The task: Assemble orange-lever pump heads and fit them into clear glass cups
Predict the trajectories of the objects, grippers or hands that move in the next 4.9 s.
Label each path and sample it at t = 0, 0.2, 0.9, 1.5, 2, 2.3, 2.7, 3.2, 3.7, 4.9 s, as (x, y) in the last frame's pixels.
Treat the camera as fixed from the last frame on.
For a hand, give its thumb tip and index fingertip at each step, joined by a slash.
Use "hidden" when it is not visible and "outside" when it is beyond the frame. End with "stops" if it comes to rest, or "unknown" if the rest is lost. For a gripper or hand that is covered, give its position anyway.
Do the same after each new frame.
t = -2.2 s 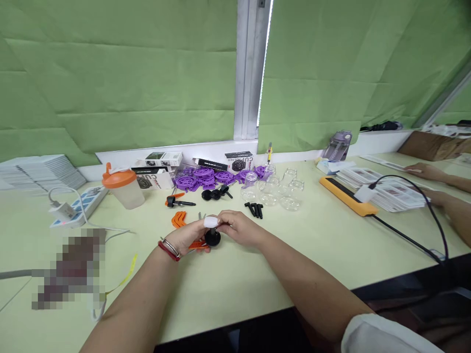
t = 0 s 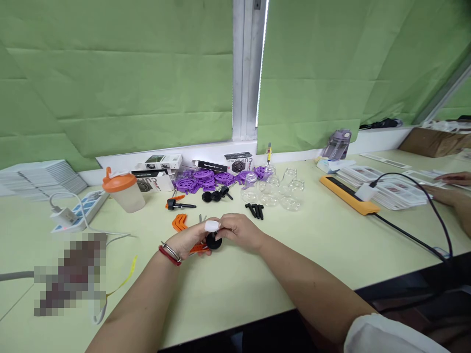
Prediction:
black pump head assembly with orange lever: (213, 240) (213, 240) (212, 239) (212, 239) (212, 240) (212, 240) (211, 240) (211, 240) (212, 239) (216, 219)
left hand: (218, 226)/(221, 229) (218, 225)/(221, 229) (217, 224)/(224, 225) (216, 224)/(223, 227) (216, 223)/(223, 225) (216, 223)/(224, 225) (216, 223)/(223, 225) (215, 222)/(221, 226) (215, 222)/(223, 225) (216, 224)/(215, 202)
right hand: (215, 237)/(216, 236) (214, 240)/(218, 236) (217, 246)/(219, 235) (218, 244)/(221, 236) (218, 246)/(224, 240) (218, 246)/(221, 235) (218, 246)/(219, 235) (218, 240)/(220, 234) (216, 240)/(215, 234) (223, 233)/(219, 242)

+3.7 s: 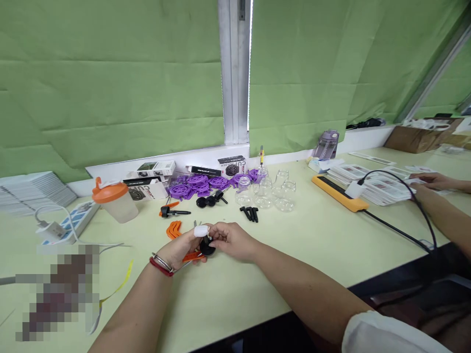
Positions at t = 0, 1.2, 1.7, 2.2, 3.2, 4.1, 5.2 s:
black pump head assembly with orange lever: (207, 246) (209, 225) (198, 233) (201, 230) (175, 209) stops
left hand: (209, 228)/(217, 231) (209, 231)/(208, 209) (198, 218)/(198, 221) unknown
right hand: (211, 247)/(209, 241) (216, 239)/(213, 249) (219, 229)/(212, 229) (220, 229)/(213, 230) (229, 216)/(225, 209) (231, 216)/(227, 212) (226, 222)/(220, 218)

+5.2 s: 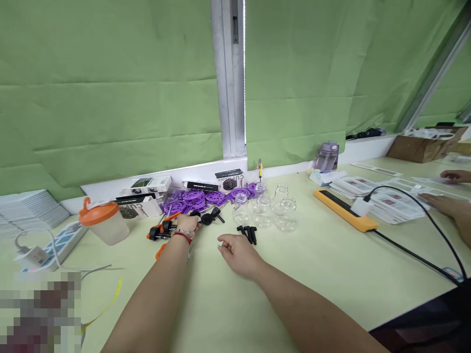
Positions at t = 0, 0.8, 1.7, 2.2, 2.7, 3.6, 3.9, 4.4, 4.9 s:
black pump head with thin tube: (194, 216) (140, 247) (153, 251) (180, 254) (177, 258) (192, 270) (193, 272) (193, 276) (193, 280)
orange plastic lever: hidden hidden (215, 222) (223, 227) (223, 234) (212, 254) (209, 257) (205, 265) (206, 272)
left hand: (201, 210)/(198, 208) (148, 257)/(148, 247) (164, 250)/(162, 242) (188, 254)/(190, 243) (187, 261)/(188, 246) (204, 280)/(204, 256) (204, 282)/(206, 258) (205, 285)/(208, 260) (180, 258)/(208, 261)
right hand: (220, 246)/(215, 241) (191, 272)/(185, 264) (223, 236)/(227, 237) (235, 245)/(238, 246) (234, 254)/(236, 256) (226, 269)/(226, 268) (225, 268)/(226, 267) (225, 270)/(229, 271) (224, 272)/(228, 272)

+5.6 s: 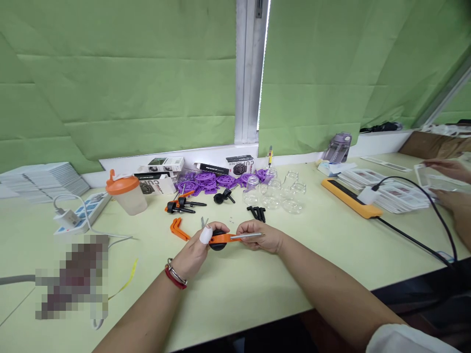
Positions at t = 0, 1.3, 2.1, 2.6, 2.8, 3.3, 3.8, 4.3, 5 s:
black pump head with thin tube: (218, 240) (173, 218) (178, 220) (217, 239) (219, 240) (220, 239) (216, 235) (215, 235) (215, 239)
orange plastic lever: (225, 238) (179, 208) (182, 210) (224, 231) (225, 231) (224, 231) (214, 230) (210, 232) (210, 236)
thin metal pin: hidden hidden (206, 227) (214, 218) (216, 221) (216, 223) hidden hidden hidden
left hand: (210, 226)/(227, 232) (164, 207)/(174, 211) (165, 207)/(181, 209) (213, 219)/(223, 228) (215, 219)/(225, 230) (216, 221)/(224, 230) (211, 219)/(220, 229) (210, 219)/(220, 222) (214, 234)/(219, 234)
right hand: (240, 239)/(240, 239) (203, 236)/(204, 240) (199, 238)/(193, 238) (219, 207)/(215, 206) (220, 211)/(213, 211) (218, 214)/(212, 215) (218, 223)/(209, 225) (215, 246)/(200, 223) (219, 245)/(199, 217)

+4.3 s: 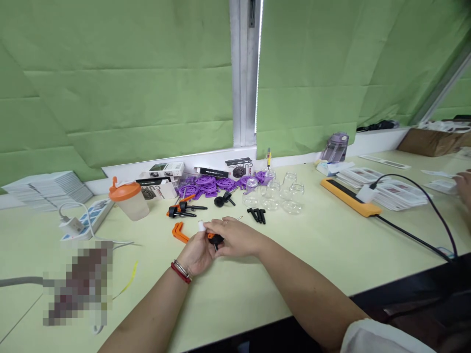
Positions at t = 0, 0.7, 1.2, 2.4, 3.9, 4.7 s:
black pump head with thin tube: (216, 238) (216, 241) (213, 241) (196, 228) (200, 229) (198, 213)
orange plastic lever: (211, 235) (211, 239) (216, 228) (202, 212) (204, 215) (206, 216)
black plastic nozzle: hidden hidden hidden (221, 232) (214, 234) (210, 229)
left hand: (211, 222)/(221, 225) (215, 237)/(219, 237) (219, 229)/(218, 237) (200, 217)/(202, 223) (201, 219)/(203, 218) (213, 231)/(197, 201)
right hand: (216, 249)/(201, 227) (221, 248)/(200, 220) (211, 240)/(205, 213) (225, 235)/(227, 233) (218, 238)/(213, 239) (209, 234)/(209, 237)

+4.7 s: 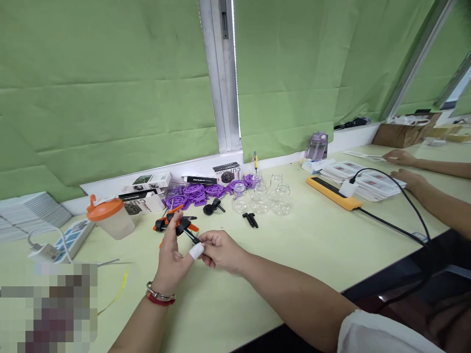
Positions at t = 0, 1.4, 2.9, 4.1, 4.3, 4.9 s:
black pump head with thin tube: (183, 226) (195, 236) (205, 260) stops
orange plastic lever: (191, 227) (189, 250) (189, 273) stops
black plastic nozzle: (197, 241) (203, 254) (202, 252) (204, 256) stops
left hand: (200, 243)/(181, 213) (211, 262)/(194, 217) (203, 243)/(213, 239) (207, 245)/(211, 248) stops
right hand: (196, 247)/(196, 250) (206, 235)/(208, 242) (210, 241)/(208, 239) (207, 259)/(206, 254) stops

